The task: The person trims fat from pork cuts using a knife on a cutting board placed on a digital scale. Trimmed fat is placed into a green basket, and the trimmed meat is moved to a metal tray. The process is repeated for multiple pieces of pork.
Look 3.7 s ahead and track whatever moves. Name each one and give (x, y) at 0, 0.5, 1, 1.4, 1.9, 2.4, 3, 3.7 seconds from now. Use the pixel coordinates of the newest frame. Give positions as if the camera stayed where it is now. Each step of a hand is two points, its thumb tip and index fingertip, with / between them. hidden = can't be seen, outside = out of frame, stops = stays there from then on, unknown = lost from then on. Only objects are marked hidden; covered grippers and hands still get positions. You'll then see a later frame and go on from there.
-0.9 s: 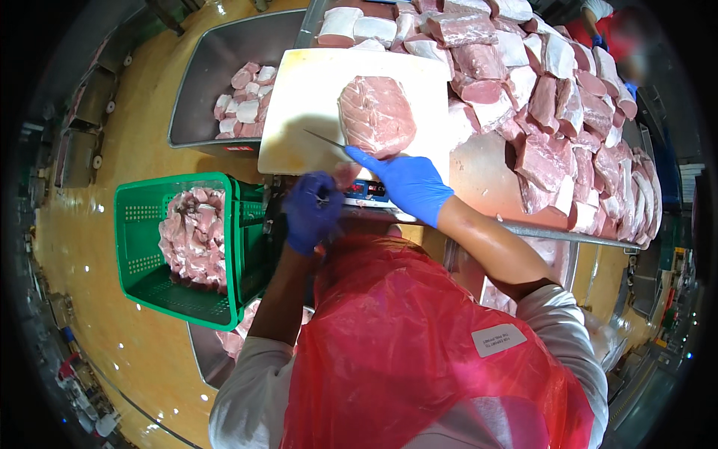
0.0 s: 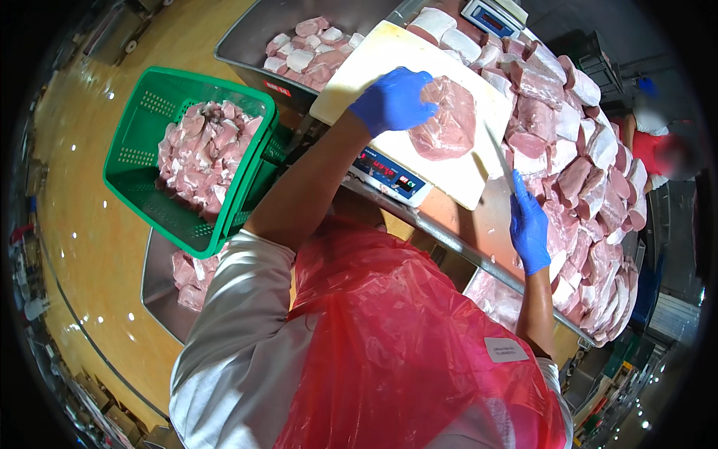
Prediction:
black-handled knife: (505, 171) (421, 127) (466, 182) (484, 187) (413, 124) (528, 211) (516, 174) (469, 144)
thin pork trimming: hidden hidden hidden (423, 153) (406, 146) hidden hidden hidden
left hand: (430, 111)/(435, 83) (441, 119)/(474, 110) (444, 130)/(476, 122) (436, 153)/(426, 135) (412, 144)/(403, 148) (211, 142)/(212, 132) (451, 70)/(463, 58) (380, 107)/(375, 104)
right hand: (516, 203)/(514, 173) (459, 171)/(429, 133) (498, 223)/(475, 189) (488, 233)/(492, 200) (446, 177)/(430, 138) (514, 236)/(530, 217) (508, 176)/(496, 174) (466, 142)/(466, 134)

